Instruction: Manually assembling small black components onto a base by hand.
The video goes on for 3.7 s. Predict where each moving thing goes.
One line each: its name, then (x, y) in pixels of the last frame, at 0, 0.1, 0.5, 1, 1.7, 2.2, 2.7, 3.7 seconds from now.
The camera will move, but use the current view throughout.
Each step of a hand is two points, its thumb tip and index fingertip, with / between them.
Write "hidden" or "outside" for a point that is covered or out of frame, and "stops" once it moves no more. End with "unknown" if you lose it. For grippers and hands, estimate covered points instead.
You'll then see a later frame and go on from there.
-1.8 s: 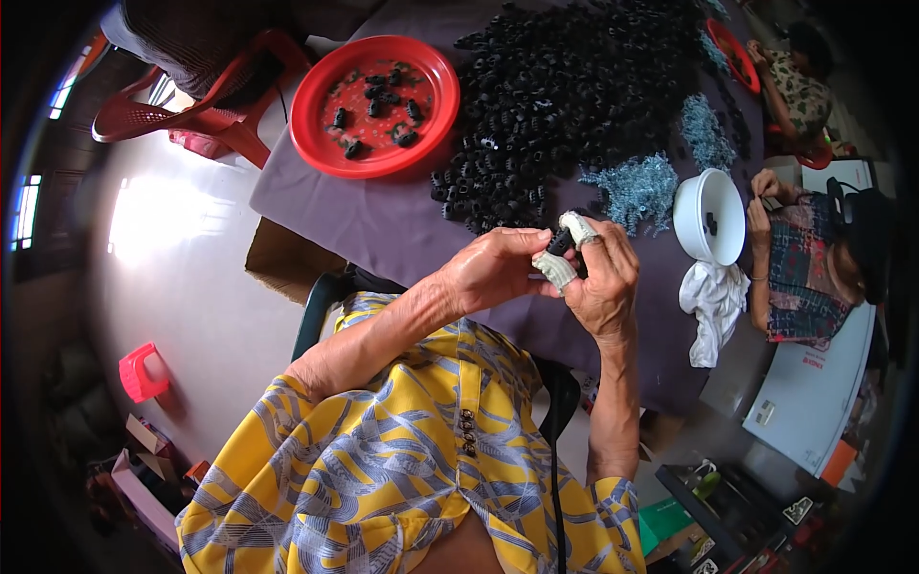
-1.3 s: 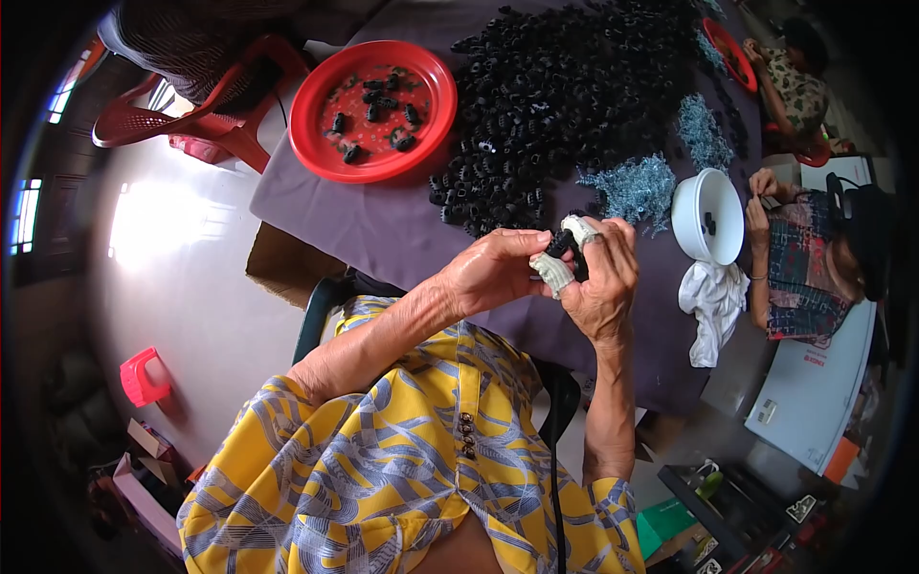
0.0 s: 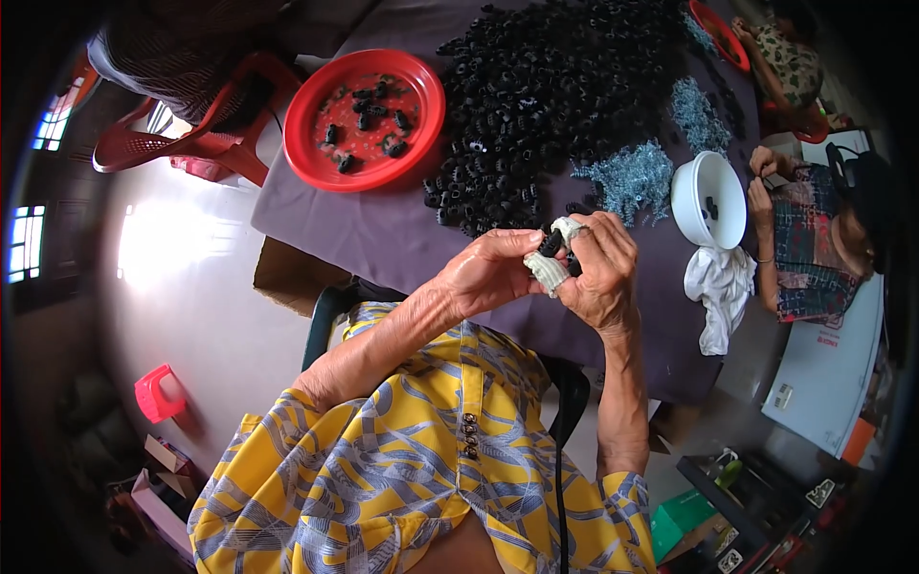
small black plastic component: (550, 244) (550, 243) (551, 242) (556, 244) (570, 234) (557, 222) (568, 239) hidden
left hand: (531, 229)/(557, 236) (533, 229)/(558, 236) (533, 228)/(553, 236) (544, 230)/(555, 238) (555, 218)/(574, 230) (542, 219)/(549, 209) (553, 229)/(565, 224) (552, 262)/(570, 272)
right hand: (558, 255)/(571, 250) (559, 255)/(571, 249) (555, 253)/(571, 240) (552, 259)/(573, 224) (552, 250)/(576, 218) (552, 250)/(576, 223) (556, 255)/(586, 206) (601, 142)/(647, 96)

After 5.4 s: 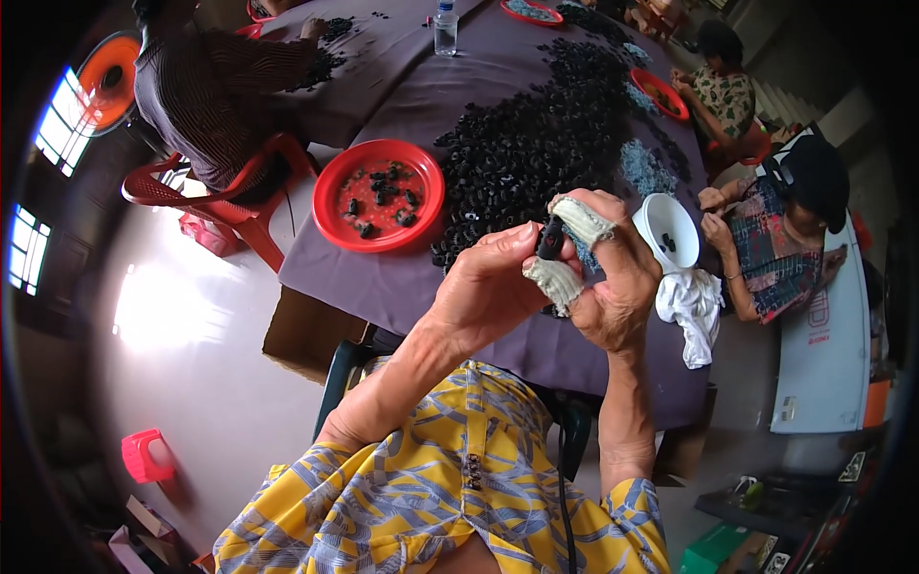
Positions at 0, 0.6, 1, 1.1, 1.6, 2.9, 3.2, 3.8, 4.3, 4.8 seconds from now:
small black plastic component: (550, 238) (560, 244) (559, 252) (556, 256) (554, 265) (571, 265) (563, 259) (520, 211) (416, 203) (387, 193)
left hand: (523, 227)/(555, 234) (516, 222)/(553, 234) (529, 233)/(561, 243) (531, 232)/(562, 244) (524, 245)/(554, 258) (545, 257)/(567, 263) (544, 255)/(559, 256) (504, 212)/(512, 215) (409, 208)/(414, 212) (382, 205)/(378, 203)
right hand: (546, 260)/(563, 209) (566, 264)/(568, 223) (552, 268)/(567, 219) (544, 273)/(564, 223) (534, 284)/(561, 237) (568, 280)/(587, 239) (558, 271)/(582, 233) (567, 251)/(569, 232) (615, 281)/(609, 276) (610, 286)/(603, 282)

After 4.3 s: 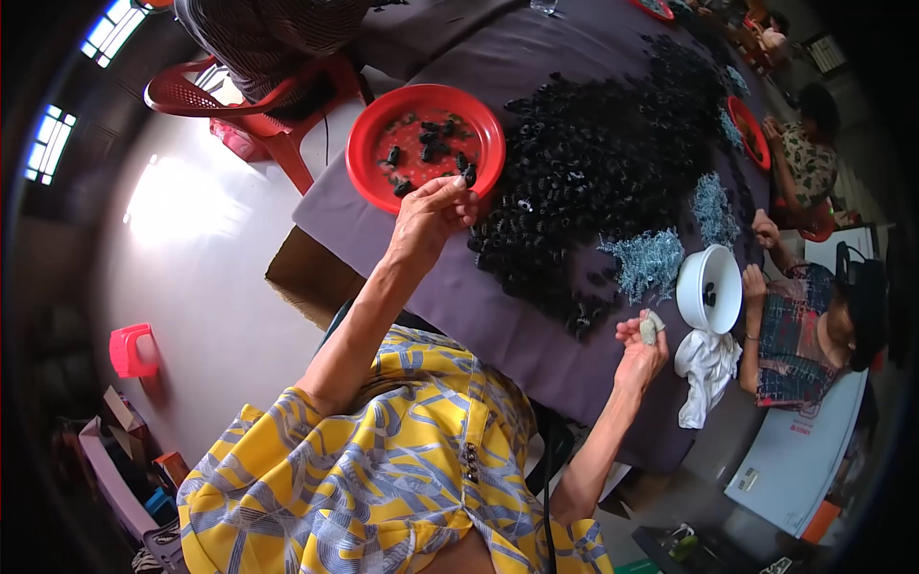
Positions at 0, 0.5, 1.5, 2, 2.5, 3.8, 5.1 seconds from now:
small black plastic component: (468, 175) (437, 151) (442, 160) stops
left hand: (459, 178)/(463, 184) (428, 162)/(425, 157) (517, 310)/(539, 280) (513, 314)/(536, 282) (524, 322)/(552, 283) (598, 195)/(617, 169) (542, 345)/(570, 316)
right hand: (647, 319)/(643, 310) (640, 321)/(634, 312) (630, 323)/(629, 313) (593, 352)/(615, 337) (587, 351)/(614, 336) stops

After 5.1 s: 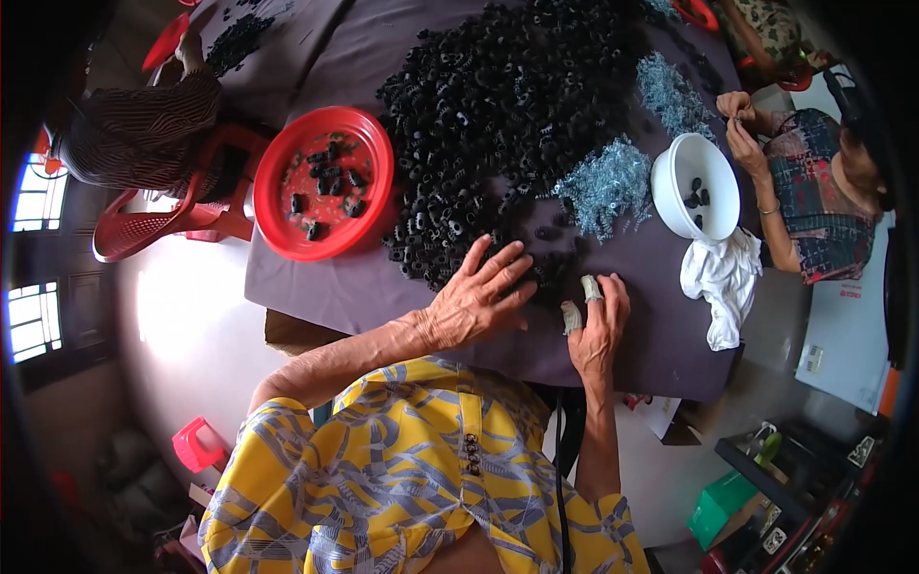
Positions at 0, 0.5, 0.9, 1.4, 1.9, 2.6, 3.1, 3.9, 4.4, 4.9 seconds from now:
left hand: (516, 322)/(531, 284) (489, 311)/(506, 277) (487, 309)/(504, 277) (480, 308)/(501, 278) (478, 309)/(499, 277) (500, 308)/(514, 274) (493, 313)/(494, 293) (447, 273)/(443, 266) (418, 267)/(411, 264) (370, 233)/(364, 229)
right hand: (571, 304)/(592, 287) (605, 282)/(613, 259) (583, 258)/(589, 242) (621, 282)/(626, 265) (611, 266)/(608, 250) (577, 293)/(577, 288) (676, 247)/(706, 224) (459, 277)/(423, 252) (388, 239)/(378, 220) (394, 219)/(385, 205)

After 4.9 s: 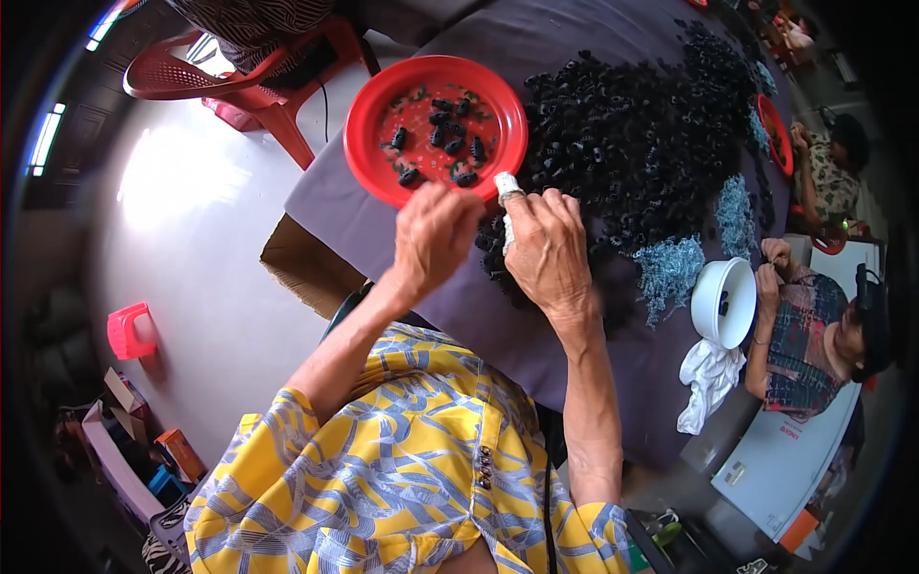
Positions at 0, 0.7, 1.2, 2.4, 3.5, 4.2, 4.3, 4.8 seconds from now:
small black plastic component: (454, 145) (503, 181) (555, 224) (436, 178) (440, 188) stops
left hand: (473, 210)/(473, 205) (476, 170)/(467, 151) (551, 238)/(538, 211) (434, 186)/(429, 173) (550, 279)/(563, 254) (564, 304)/(578, 275) (563, 307)/(574, 283) (580, 310)/(591, 297)
right hand: (513, 213)/(508, 194) (530, 239)/(528, 221) (574, 282)/(585, 238) (758, 322)/(794, 325) (631, 302)/(633, 283) (636, 302)/(635, 285) (618, 295)/(619, 281) (617, 284)/(623, 282)

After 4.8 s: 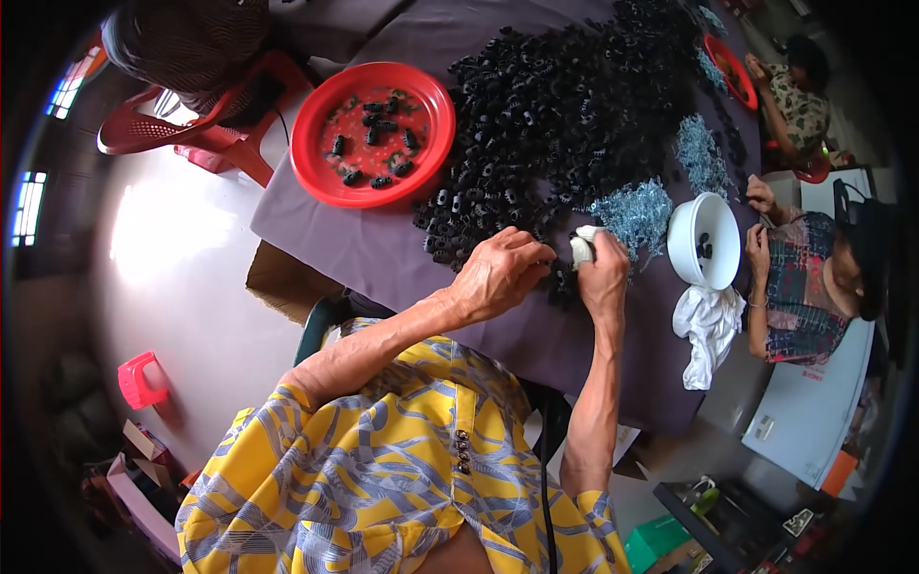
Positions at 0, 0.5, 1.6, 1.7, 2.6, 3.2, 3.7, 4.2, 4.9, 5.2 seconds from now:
small black plastic component: (554, 263) (564, 240) (548, 254) (548, 253) (544, 262) (541, 263) (504, 228) (483, 227) (494, 228) (498, 219)
left hand: (539, 272)/(546, 256) (557, 249)/(558, 236) (544, 260)/(542, 249) (545, 260)/(544, 248) (543, 268)/(547, 253) (537, 275)/(541, 256) (498, 244)/(512, 218) (481, 230)/(487, 223) (492, 231)/(497, 226) (499, 222)/(504, 218)
right hand: (579, 242)/(584, 239) (577, 253)/(579, 234) (620, 260)/(619, 255) (621, 260)/(621, 254) (575, 266)/(567, 227) (604, 262)/(599, 236) (610, 243)/(607, 227) (569, 222)/(561, 211) (550, 210)/(545, 205) (556, 209)/(557, 202)

